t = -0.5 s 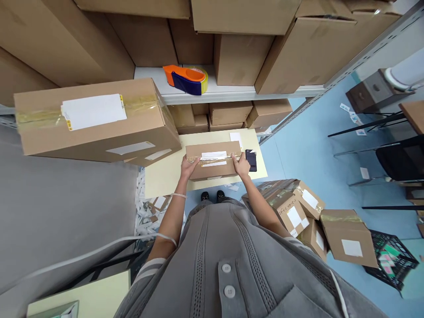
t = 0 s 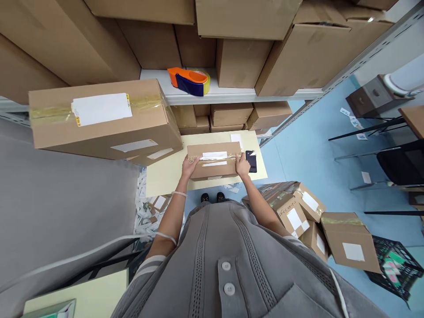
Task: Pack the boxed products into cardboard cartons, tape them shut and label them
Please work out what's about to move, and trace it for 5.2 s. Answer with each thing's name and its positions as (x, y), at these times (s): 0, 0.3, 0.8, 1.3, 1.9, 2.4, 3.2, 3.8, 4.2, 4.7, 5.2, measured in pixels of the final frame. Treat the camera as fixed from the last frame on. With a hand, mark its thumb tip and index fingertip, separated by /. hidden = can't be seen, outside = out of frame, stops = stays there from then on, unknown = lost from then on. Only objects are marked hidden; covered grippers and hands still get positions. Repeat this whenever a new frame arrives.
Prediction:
small taped cardboard carton: (214, 161) (214, 161) (218, 161) (206, 164) (199, 166) (202, 166) (206, 171) (199, 175) (200, 174) (195, 180) (189, 170)
left hand: (199, 158)/(195, 155) (195, 157)/(194, 156) (192, 166)/(199, 165) (177, 164)/(195, 163) (176, 162)/(184, 159) (177, 162)/(190, 161) unknown
right hand: (237, 155)/(240, 157) (239, 156)/(241, 158) (220, 153)/(224, 152) (190, 176)/(189, 163) (212, 157)/(212, 151) (223, 160)/(223, 159) (198, 177)/(199, 173) (216, 168)/(215, 162) (227, 168)/(225, 172) (213, 159)/(219, 169) (210, 145)/(206, 152)

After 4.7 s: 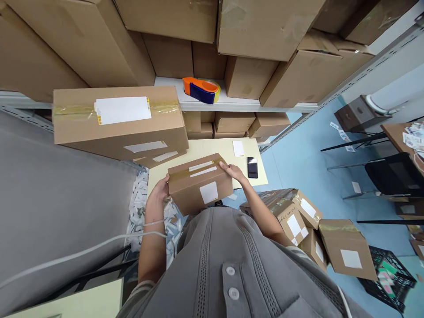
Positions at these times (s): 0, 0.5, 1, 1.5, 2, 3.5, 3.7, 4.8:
small taped cardboard carton: (200, 183) (195, 173) (184, 174) (187, 172) stops
white label with yellow mark: hidden hidden hidden hidden hidden (247, 159) (247, 163) (244, 170)
left hand: (170, 173)/(176, 174) (148, 173)/(158, 175) (151, 171)/(156, 171) (188, 174)/(187, 169) (221, 165)/(221, 166) (244, 156)/(241, 151) (245, 158)/(242, 154) (240, 160)/(240, 159)
right hand: (220, 162)/(224, 172) (217, 149)/(212, 156) (206, 153)/(210, 153) (234, 168)/(238, 166) (235, 153)/(241, 149) (255, 163)/(251, 160) (257, 156)/(248, 159) (242, 157)/(242, 159)

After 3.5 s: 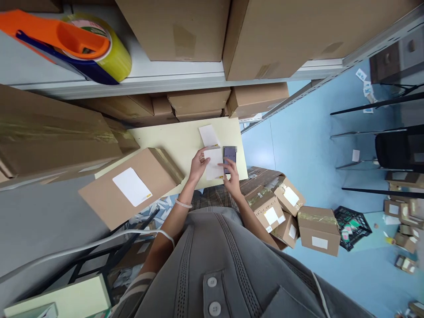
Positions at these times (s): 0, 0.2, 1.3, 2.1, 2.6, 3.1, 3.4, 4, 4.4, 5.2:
white label with yellow mark: (213, 164) (215, 168) (210, 178) (207, 170) (202, 176) (193, 185) (188, 177) (163, 193) (136, 209) (99, 212)
left hand: (211, 159)/(208, 148) (212, 162)/(209, 153) (205, 165)/(205, 163) (205, 173)/(208, 175) (194, 180)/(191, 181) (175, 182)/(171, 179) (168, 185)/(165, 176) (144, 205)/(145, 194) (120, 213)/(120, 207) (90, 195)/(89, 192)
right hand: (223, 173)/(218, 167) (229, 157)/(219, 160) (210, 157)/(210, 160) (210, 157)/(210, 160) (208, 155)/(208, 157) (209, 157)/(210, 156) (215, 153)/(226, 144) (179, 182)/(181, 178) (161, 197)/(167, 201) (124, 210)/(142, 211)

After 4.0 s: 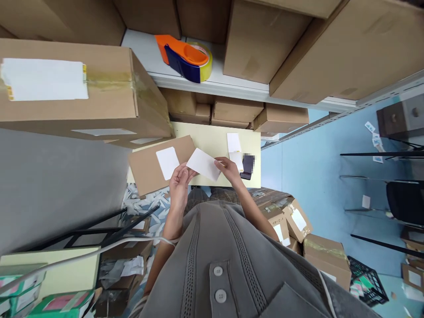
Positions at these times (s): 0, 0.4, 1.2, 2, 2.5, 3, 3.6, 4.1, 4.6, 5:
white label with yellow mark: (204, 164) (177, 175) (154, 167) (162, 164) (166, 163) (167, 164) (168, 163) (165, 161) (167, 161) (168, 168)
left hand: (188, 170)/(187, 164) (163, 175)/(161, 173) (145, 156)/(143, 154) (155, 151)/(156, 152) (157, 153)/(158, 154) (158, 154)/(158, 154) (159, 150)/(159, 150) (180, 160)/(175, 147) (181, 159)/(175, 146) (199, 155)/(197, 142)
right hand: (215, 161)/(214, 162) (193, 174)/(196, 179) (166, 174)/(175, 181) (175, 173)/(180, 177) (181, 172)/(182, 176) (181, 173)/(182, 176) (181, 173)/(184, 176) (226, 165)/(224, 172) (241, 168)/(244, 166) (236, 163)/(238, 168)

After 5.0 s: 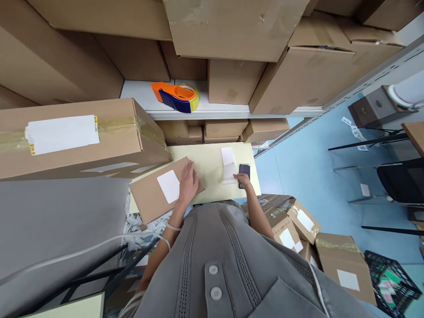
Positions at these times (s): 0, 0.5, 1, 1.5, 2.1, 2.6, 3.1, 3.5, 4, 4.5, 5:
folded strip of white labels: (229, 165) (223, 163) (205, 171) (175, 181) (167, 183) (172, 185) (167, 195) (167, 196) (164, 191) (176, 181) (187, 177)
translucent white label backing sheet: hidden hidden (183, 186) (140, 204) (130, 203) (138, 204) (137, 216) (136, 217) (134, 212) (118, 216) (45, 259)
left hand: (199, 173)/(195, 162) (218, 173)/(217, 172) (184, 176)/(189, 172) (128, 192)/(135, 196) (117, 194)/(124, 198) (124, 195)/(131, 198) (129, 201)/(135, 197) (128, 200)/(133, 201) (116, 203)/(122, 202) (90, 215)/(97, 213) (6, 282)/(10, 280)
right hand: (234, 175)/(237, 179) (224, 167)/(228, 175) (181, 165)/(181, 171) (139, 181)/(152, 180) (135, 181)/(147, 182) (146, 179)/(155, 181) (135, 195)/(144, 196) (135, 195)/(145, 195) (142, 183)/(154, 184) (160, 170)/(169, 171) (176, 164)/(182, 164)

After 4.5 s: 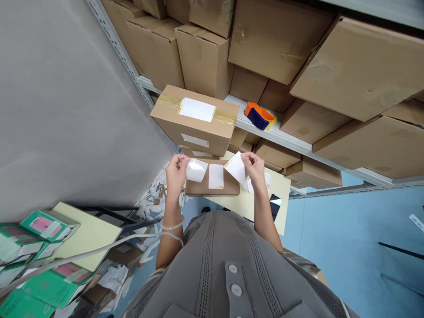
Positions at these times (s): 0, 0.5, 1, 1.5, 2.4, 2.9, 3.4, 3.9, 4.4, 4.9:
folded strip of white labels: (238, 170) (246, 172) (260, 177) (265, 191) (264, 190) (262, 186) (273, 182) (269, 185) stops
translucent white label backing sheet: (196, 170) (142, 173) (144, 178) (150, 179) (168, 180) (160, 190) (162, 191) (191, 196) (188, 199) (172, 195)
left hand: (187, 160)/(187, 161) (125, 172)/(126, 173) (130, 178)/(129, 179) (137, 179)/(137, 180) (158, 179)/(157, 178) (151, 190)/(147, 190) (151, 189)/(150, 189) (188, 180)/(190, 180) (184, 193)/(184, 195) (166, 184)/(169, 186)
right hand: (242, 155)/(241, 160) (250, 157)/(248, 160) (269, 160)/(268, 161) (282, 186)/(288, 184) (255, 202)/(260, 199) (259, 185)/(264, 179) (259, 174)/(256, 170) (184, 184)/(186, 181) (185, 189)/(189, 191) (169, 177)/(178, 183)

